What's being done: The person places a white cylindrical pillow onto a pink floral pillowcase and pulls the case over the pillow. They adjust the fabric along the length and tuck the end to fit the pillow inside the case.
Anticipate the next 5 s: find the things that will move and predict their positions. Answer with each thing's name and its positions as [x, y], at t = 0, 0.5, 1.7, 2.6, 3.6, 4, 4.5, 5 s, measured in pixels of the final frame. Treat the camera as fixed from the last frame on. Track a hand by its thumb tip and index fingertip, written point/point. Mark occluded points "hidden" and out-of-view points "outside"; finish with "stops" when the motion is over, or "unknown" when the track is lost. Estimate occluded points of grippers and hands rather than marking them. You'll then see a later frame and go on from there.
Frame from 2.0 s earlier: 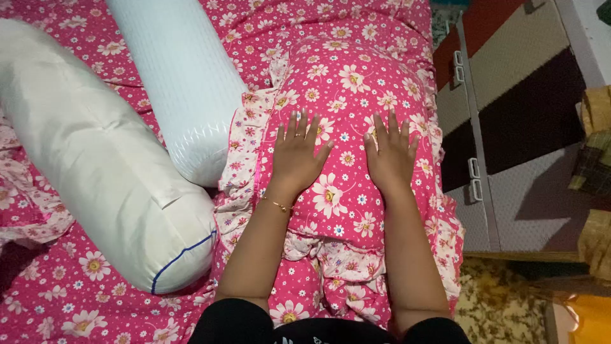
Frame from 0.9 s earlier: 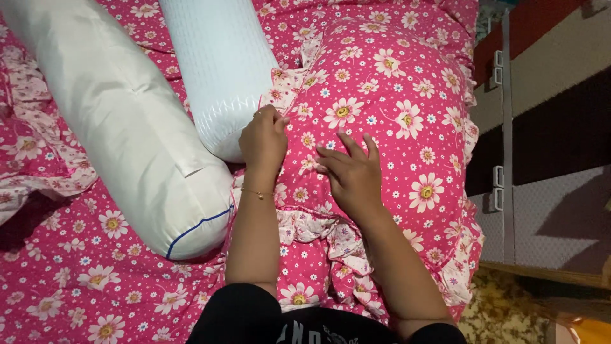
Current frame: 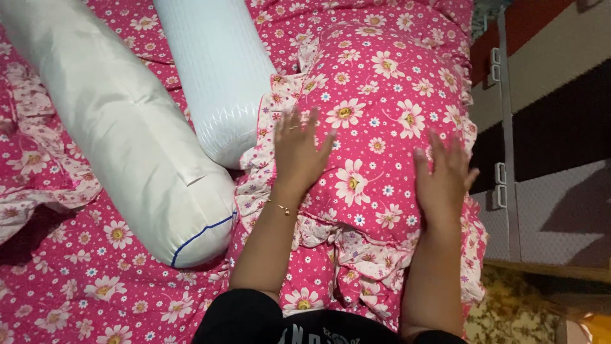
pink floral ruffled pillow: [374, 124] [375, 125] outside outside outside stops
left hand: [336, 134]/[315, 110] [322, 126]/[292, 125] [318, 98]/[304, 77] [318, 92]/[307, 74] [271, 110]/[243, 83] [244, 98]/[201, 106] [241, 97]/[216, 115] [248, 102]/[233, 115]
right hand: [416, 152]/[431, 132] [434, 156]/[460, 141] [322, 98]/[328, 66] [320, 91]/[325, 64] [294, 116]/[291, 103] [273, 124]/[292, 100] [283, 120]/[288, 121] [299, 117]/[300, 130]

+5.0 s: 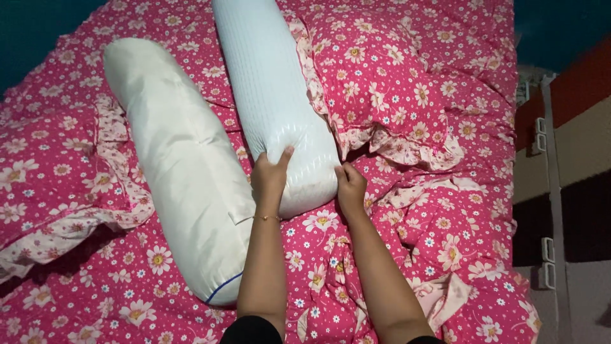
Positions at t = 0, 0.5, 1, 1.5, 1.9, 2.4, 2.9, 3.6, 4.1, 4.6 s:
bluish-white textured bolster pillow: [267, 81] [292, 108] [334, 153] [362, 180] [360, 179] [363, 175] [362, 180] [370, 195] [383, 200] [388, 209]
left hand: [291, 149]/[275, 159] [328, 164]/[312, 175] [397, 235]/[388, 254] [496, 314]/[478, 315] [418, 189]/[409, 162] [371, 151]/[369, 130] [390, 164]/[392, 144] [357, 152]/[354, 129] [353, 158]/[335, 130] [389, 178]/[378, 150]
right hand: [337, 167]/[336, 179] [389, 170]/[385, 181] [494, 227]/[486, 233] [445, 179]/[441, 162] [426, 160]/[417, 160] [433, 167]/[424, 170] [422, 172]/[418, 185] [443, 209]/[443, 228] [459, 245]/[452, 254] [465, 226]/[458, 239]

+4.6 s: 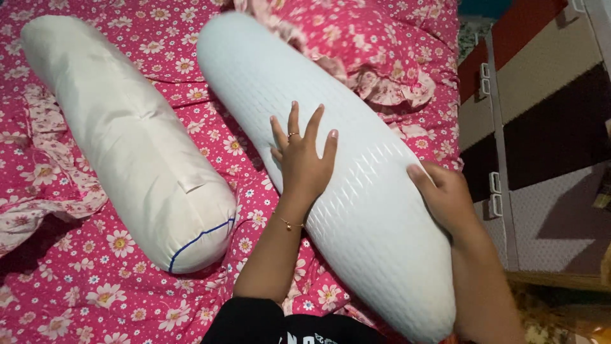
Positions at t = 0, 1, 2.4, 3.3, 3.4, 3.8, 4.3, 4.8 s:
bluish-white textured bolster pillow: [342, 167] [323, 169] [356, 96] [345, 138] [347, 143] [339, 144] [304, 151] [282, 175]
left hand: [335, 135]/[323, 108] [279, 114]/[238, 129] [334, 55]/outside [359, 104]/[375, 60] [364, 116]/[374, 73] [364, 113]/[320, 57] [335, 105]/[312, 59] [314, 125]/[286, 66]
right hand: [412, 171]/[408, 185] [273, 101]/[306, 67] [376, 40]/[388, 33] [390, 114]/[364, 106] [389, 115]/[363, 108] [377, 151]/[355, 150] [335, 171]/[327, 163] [358, 143]/[343, 145]

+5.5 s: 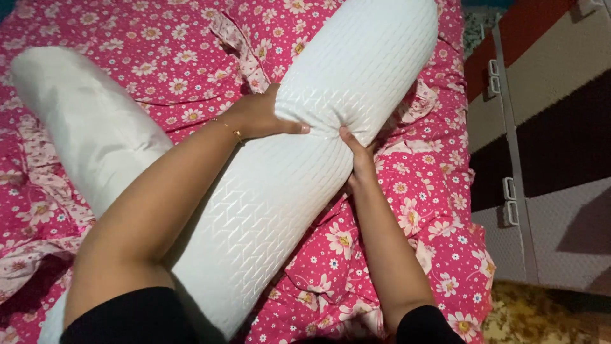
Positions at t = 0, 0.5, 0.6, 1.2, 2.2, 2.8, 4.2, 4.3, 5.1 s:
bluish-white textured bolster pillow: [272, 191] [263, 249] [265, 259] [280, 250] [262, 296] [265, 289] [259, 305] stops
left hand: [313, 134]/[283, 90] [303, 217]/[268, 154] [304, 257]/[262, 175] [368, 138]/[322, 93] [352, 193]/[311, 137] [390, 146]/[364, 90] [381, 152]/[383, 137] [378, 153]/[382, 144] [384, 153]/[364, 156]
right hand: [341, 128]/[355, 126] [339, 204]/[344, 193] [341, 226]/[345, 212] [386, 156]/[390, 144] [403, 171]/[404, 155] [404, 174]/[398, 158] [410, 175]/[390, 164] [410, 176]/[393, 165] [406, 188]/[403, 181]

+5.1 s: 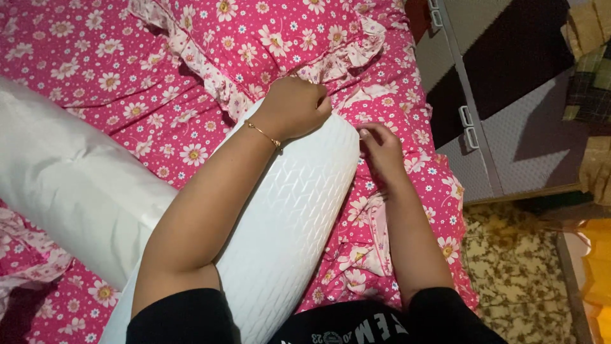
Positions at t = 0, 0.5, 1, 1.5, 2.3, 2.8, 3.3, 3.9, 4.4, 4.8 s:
pink floral bolster case: [372, 189] [372, 191] [375, 183] [381, 164] [313, 172] [315, 146] [303, 142] [312, 125] [335, 140] [345, 140]
left hand: [330, 100]/[313, 109] [330, 98]/[319, 102] [330, 100]/[317, 102] [333, 101]/[321, 103] [338, 100]/[338, 95] [336, 73]/[336, 69] [371, 124]/[354, 99] [357, 104]/[344, 111] [326, 60]/[322, 83] [363, 108]/[343, 100]
right hand: [363, 133]/[359, 126] [358, 166]/[357, 161] [369, 139]/[373, 140] [404, 109]/[409, 116] [369, 91]/[376, 95] [362, 111]/[371, 106] [379, 91]/[383, 100] [386, 92]/[406, 71] [381, 126]/[404, 94] [389, 126]/[417, 97]

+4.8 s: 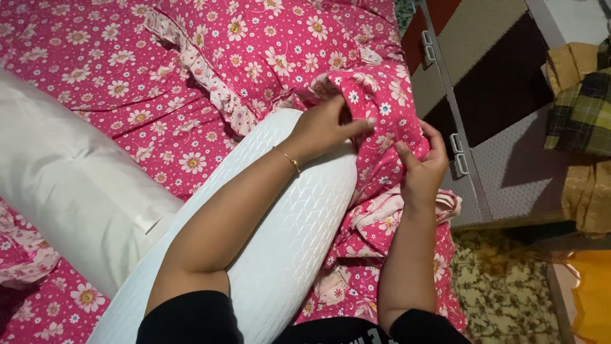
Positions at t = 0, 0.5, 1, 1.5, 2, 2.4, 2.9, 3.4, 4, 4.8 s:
bluish-white textured bolster pillow: [243, 296] [243, 296] [243, 296] [243, 296] [243, 296] [243, 296] [243, 296] [249, 290] [231, 321] [237, 327]
pink floral bolster case: [382, 134] [385, 136] [385, 128] [381, 119] [387, 95] [377, 86] [367, 91] [364, 91] [341, 101] [330, 97]
left hand: [371, 127]/[351, 120] [374, 160]/[349, 157] [361, 123]/[356, 124] [344, 85]/[345, 89] [377, 151]/[350, 132] [350, 105]/[347, 99] [343, 86]/[343, 74] [346, 119]/[327, 121] [325, 173]/[313, 194] [304, 126]/[314, 122]
right hand: [392, 146]/[418, 122] [394, 138]/[421, 118] [388, 153]/[432, 112] [379, 162]/[398, 142] [401, 120]/[420, 108] [388, 130]/[411, 104] [378, 179]/[413, 120] [384, 185]/[389, 180] [375, 147]/[379, 146] [364, 135]/[363, 137]

